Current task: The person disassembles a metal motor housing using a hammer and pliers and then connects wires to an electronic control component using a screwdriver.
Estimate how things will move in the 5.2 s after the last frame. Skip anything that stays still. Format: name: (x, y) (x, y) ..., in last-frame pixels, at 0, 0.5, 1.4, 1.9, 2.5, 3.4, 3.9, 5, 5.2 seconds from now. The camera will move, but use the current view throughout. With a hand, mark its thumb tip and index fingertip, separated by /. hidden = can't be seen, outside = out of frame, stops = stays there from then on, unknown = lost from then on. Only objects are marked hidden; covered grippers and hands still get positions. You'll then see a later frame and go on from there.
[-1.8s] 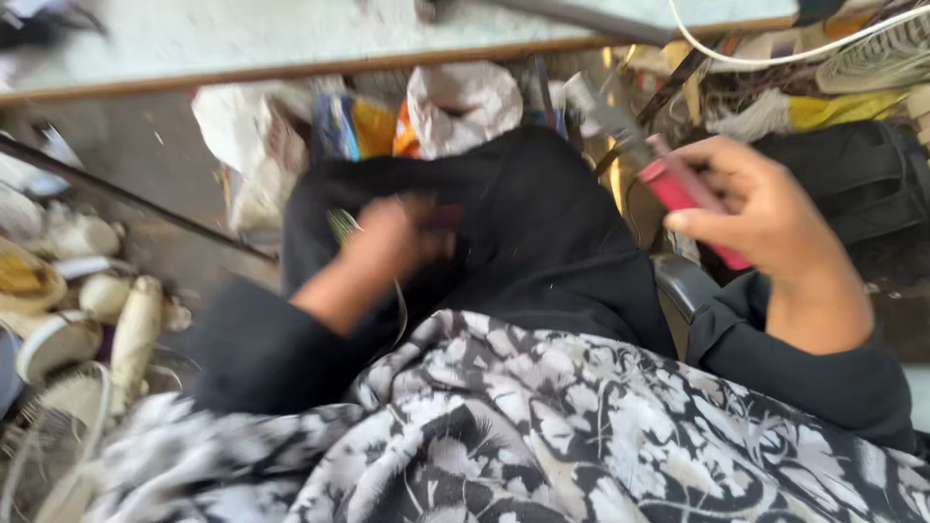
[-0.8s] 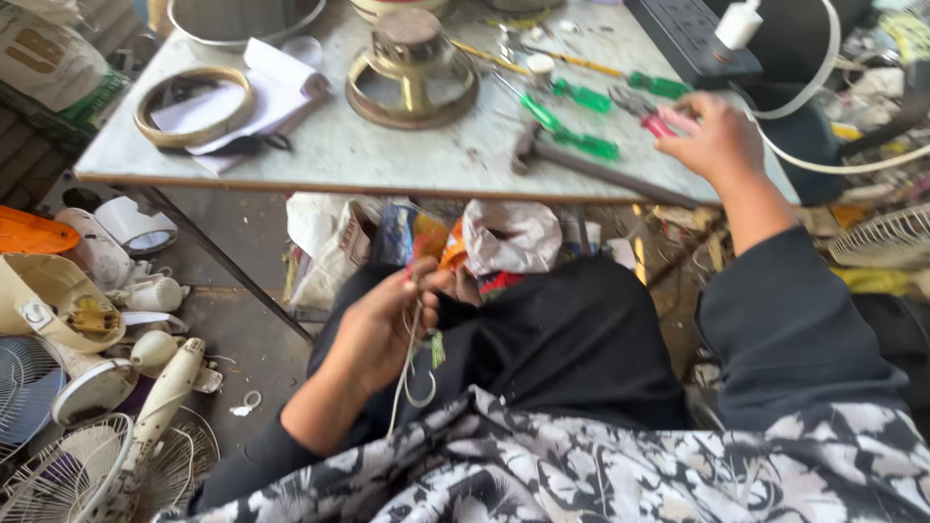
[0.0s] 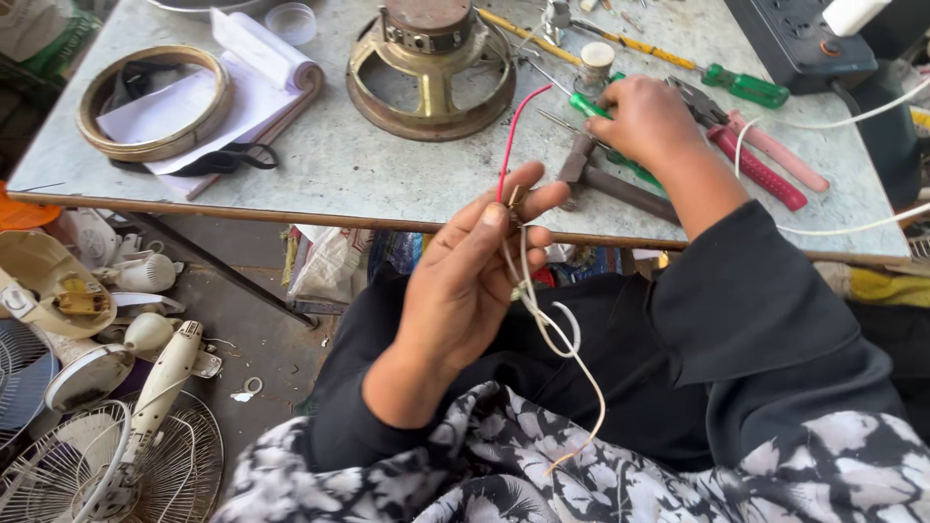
small metal component with red and white wires: (513, 203) (492, 233) (470, 229) (449, 237) (446, 246) (436, 255) (440, 256) (441, 262) (440, 265)
small green circuit board with white wires: (520, 293) hidden hidden (496, 295) (498, 303) hidden hidden hidden hidden
small green-handled screwdriver: (584, 103) (568, 304) (589, 295) (661, 120) stops
long green-handled screwdriver: (618, 155) (618, 155) (618, 155) (618, 155) (586, 315) (545, 339) (545, 334) (527, 333) (522, 334)
left hand: (489, 216)/(527, 177) (473, 235)/(505, 197) (455, 241)/(482, 207) (433, 239)/(456, 186) (433, 228)/(463, 216) (406, 232)/(466, 208) (428, 243)/(486, 226) (434, 248)/(474, 228) (430, 253)/(472, 228)
right hand: (593, 118)/(610, 100) (589, 323)/(564, 286) (607, 301)/(583, 278) (624, 151)/(627, 127) (603, 328)/(574, 274) (568, 354)/(529, 308) (564, 353)/(524, 306) (542, 355)/(517, 303) (532, 358)/(513, 304)

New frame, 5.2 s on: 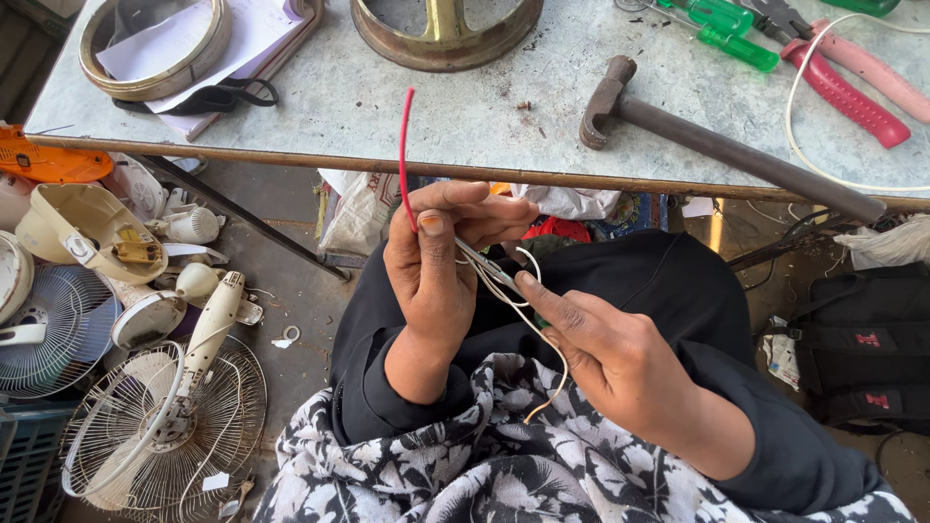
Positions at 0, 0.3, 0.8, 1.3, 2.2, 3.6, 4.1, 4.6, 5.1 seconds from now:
small metal component with red and white wires: (436, 232) (427, 236) (435, 235) (457, 216) (357, 107) (472, 23) (610, 16) (432, 29) (457, 160)
small green circuit board with white wires: hidden hidden hidden (486, 296) (479, 231) (634, 24) (649, 21) (609, 42) (609, 42)
long green-handled screwdriver: (535, 308) (530, 313) (549, 317) (564, 315) (926, 270) hidden (777, 219) (655, 161) (653, 259)
left hand: (424, 219)/(474, 189) (416, 220)/(463, 182) (387, 224)/(468, 143) (421, 189)/(469, 211) (332, 80)/(375, 104) (458, 27)/(470, 2) (629, 0)/outside outside (422, 142)/(471, 101)
right hand: (545, 335)/(523, 276) (541, 334)/(519, 275) (572, 333)/(535, 284) (578, 333)/(550, 269) (791, 382)/(818, 273) unknown

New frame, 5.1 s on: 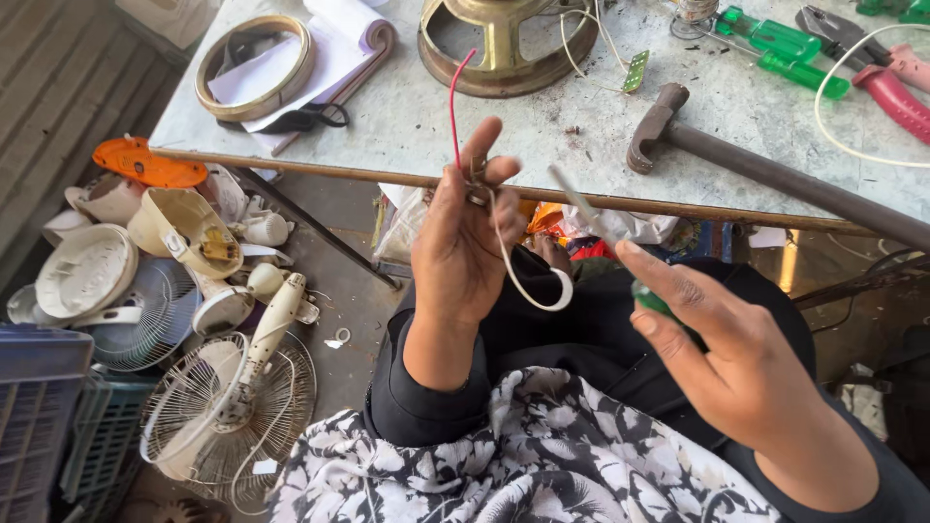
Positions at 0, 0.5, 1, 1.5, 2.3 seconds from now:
small metal component with red and white wires: (474, 185) (506, 219) (606, 263) (658, 297) (686, 268)
long green-handled screwdriver: (636, 283) (614, 315) (709, 262) (751, 233) (815, 198)
left hand: (441, 170)/(488, 130) (477, 206)/(518, 164) (598, 278)/(591, 190) (651, 316)/(658, 246) (657, 284)/(669, 281)
right hand: (637, 318)/(626, 254) (616, 349)/(598, 282) (675, 302)/(693, 253) (729, 258)/(727, 213) (770, 220)/(793, 191)

